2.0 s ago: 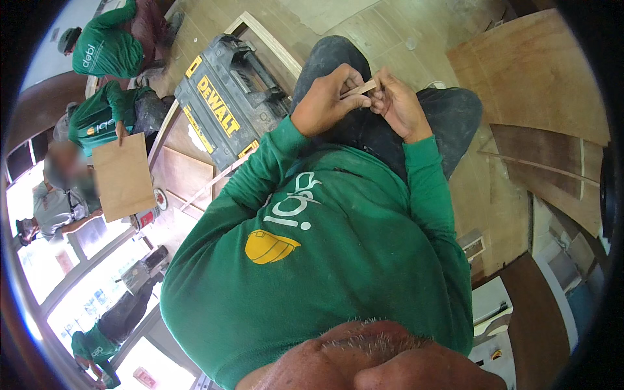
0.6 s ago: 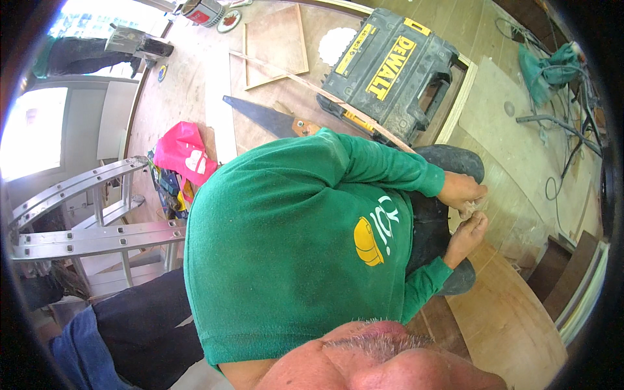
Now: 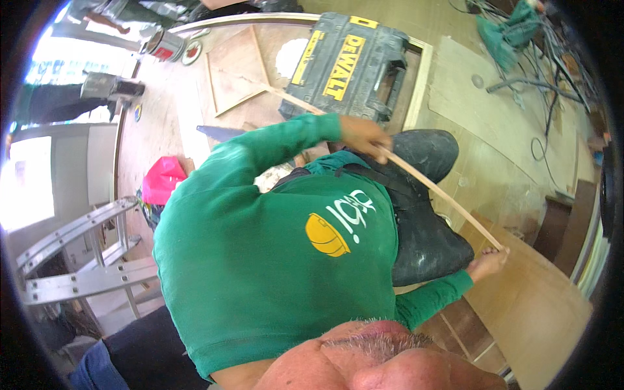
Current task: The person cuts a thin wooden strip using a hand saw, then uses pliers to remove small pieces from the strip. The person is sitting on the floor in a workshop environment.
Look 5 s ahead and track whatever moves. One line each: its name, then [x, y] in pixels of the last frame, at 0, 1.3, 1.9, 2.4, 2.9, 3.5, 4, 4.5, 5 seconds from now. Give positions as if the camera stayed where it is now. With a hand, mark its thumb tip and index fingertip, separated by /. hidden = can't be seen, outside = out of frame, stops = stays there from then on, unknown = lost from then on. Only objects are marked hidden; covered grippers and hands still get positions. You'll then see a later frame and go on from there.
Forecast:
long thin wooden strip: [388, 154] [453, 179] [460, 192] [468, 197] [477, 187] [472, 187] [468, 246] [445, 239] [419, 216]
left hand: [383, 166]/[383, 157] [443, 132]/[442, 125] [445, 110]/[443, 105] [453, 81]/[454, 80] [485, 105]/[482, 86] [478, 97]/[476, 83] [490, 152]/[505, 136] [461, 210]/[460, 207] [430, 198]/[434, 197]
right hand: [507, 247]/[499, 245] [456, 251]/[450, 257] [460, 262]/[451, 270] [458, 284]/[449, 290] [448, 293]/[438, 298] [444, 292]/[432, 297] [459, 275]/[454, 275] [479, 306]/[476, 308] [518, 349]/[514, 349]

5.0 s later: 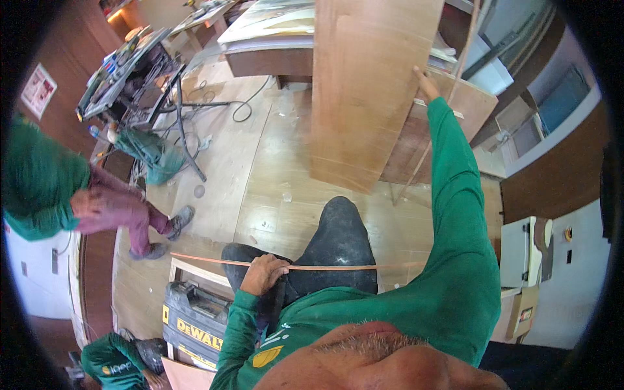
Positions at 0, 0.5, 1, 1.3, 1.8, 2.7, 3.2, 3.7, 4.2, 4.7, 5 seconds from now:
long thin wooden strip: [312, 267] [317, 276] [300, 274] [257, 286] stops
large plywood sheet: [369, 88] [388, 99] [376, 92] [371, 85] [339, 138] stops
left hand: [288, 270]/[287, 264] [289, 285]/[287, 277] [297, 282]/[294, 269] [248, 315]/[233, 308] [235, 343]/[217, 350] outside outside/[357, 388] [342, 377]/[354, 370] [331, 387]/[326, 389] [300, 378]/[289, 373] [285, 380]/[277, 371]
right hand: [416, 65]/[419, 67] [429, 93]/[429, 89] [423, 76]/[424, 74] [410, 68]/[414, 64] [308, 188]/[302, 176] [275, 231]/[275, 221] [258, 232]/[260, 217] [270, 234]/[270, 219] [283, 226]/[278, 206] [426, 313]/[428, 310] [408, 359]/[410, 360]

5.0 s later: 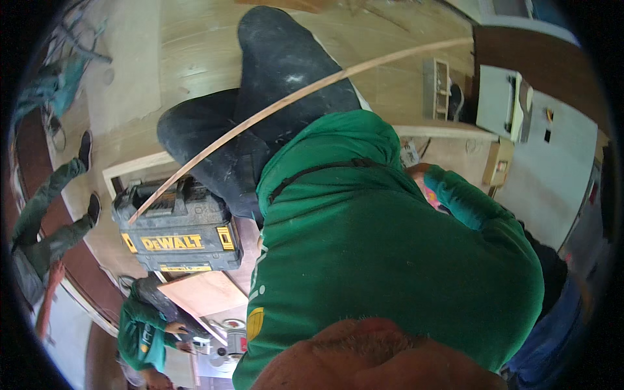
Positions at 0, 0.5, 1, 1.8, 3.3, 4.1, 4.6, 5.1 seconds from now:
pink printed tool sack: [424, 180] [414, 185] [430, 180] [471, 176] [176, 283] [190, 254] [187, 259] [191, 247]
left hand: [275, 246]/[262, 237] [264, 250]/[255, 238] [272, 255]/[270, 243] [481, 215]/[537, 138] [181, 328]/[178, 332] [201, 244]/[187, 250] [212, 264]/[199, 258] [200, 252]/[193, 257]
right hand: [397, 191]/[397, 192] [403, 202]/[408, 194] [447, 197]/[449, 184] [531, 178]/[514, 165] [196, 256]/[182, 256] [170, 237]/[162, 246] [175, 239]/[157, 243] [187, 261]/[170, 272]

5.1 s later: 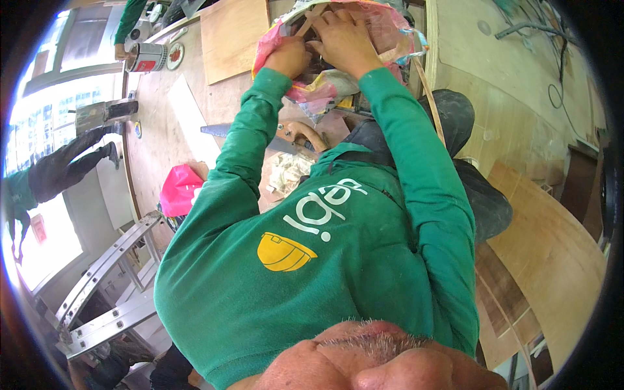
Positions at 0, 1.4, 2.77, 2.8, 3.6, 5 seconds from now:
long thin wooden strip: [435, 117] [435, 117] hidden hidden [438, 130] [435, 244]
pink printed tool sack: [333, 54] [333, 52] [353, 61] [353, 61] [405, 75] [405, 75]
left hand: [309, 53]/[302, 40] [315, 46]/[315, 44] [313, 39]/[309, 39] [312, 40]/[308, 39] [294, 69]/[299, 59] [293, 92]/[311, 84]
right hand: [319, 41]/[317, 15] [338, 56]/[341, 48] [398, 80]/[405, 60] [402, 85]/[409, 65] [438, 152]/[446, 135] [458, 143]/[462, 127]

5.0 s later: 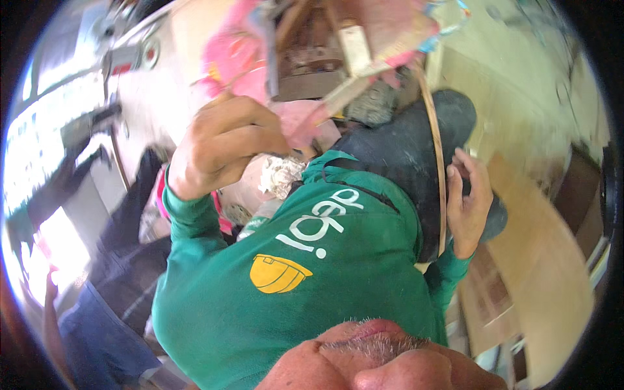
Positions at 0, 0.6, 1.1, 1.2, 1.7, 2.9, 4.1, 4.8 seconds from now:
yellow and black pliers: hidden hidden hidden hidden hidden [455, 227] [439, 228] [438, 226]
left hand: [264, 147]/[281, 141] [473, 268]/[482, 261] [454, 261]/[458, 260] [451, 258]/[453, 256] [459, 238]/[461, 237] [423, 196]/[431, 189] [352, 169]/[360, 154] [411, 166]/[424, 158]
right hand: [453, 170]/[458, 154] [375, 333]/[374, 328] [324, 230]/[329, 229] [326, 226]/[331, 226] [304, 242]/[312, 246] [436, 230]/[439, 224] [423, 232]/[437, 228] [425, 232]/[428, 213]

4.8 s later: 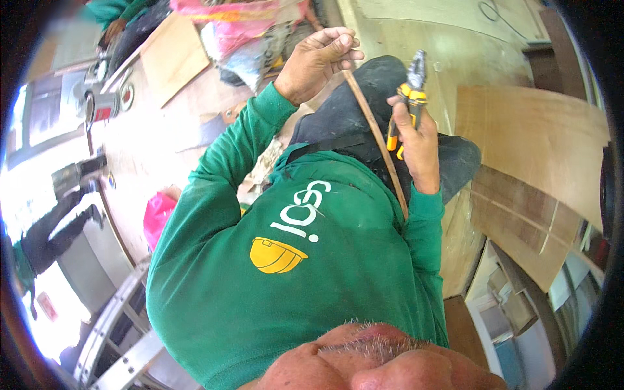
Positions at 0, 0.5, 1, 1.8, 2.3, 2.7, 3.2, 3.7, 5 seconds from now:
yellow and black pliers: [410, 99] [402, 82] [389, 69] [451, 114] [411, 112] [324, 95] [291, 90] [279, 96] [271, 97]
left hand: [341, 39]/[352, 35] [386, 42]/[385, 36] [377, 48]/[375, 40] [365, 50]/[375, 53] [371, 65]/[377, 67] [284, 82]/[294, 87] [263, 86]/[275, 90] [249, 93]/[262, 95] [248, 98]/[260, 98]
right hand: [399, 105]/[395, 100] [392, 92]/[391, 87] [372, 84]/[384, 80] [439, 114]/[435, 105] [396, 121]/[395, 111] [314, 104]/[322, 102] [286, 103]/[289, 96] [278, 112]/[286, 101] [270, 113]/[277, 100]

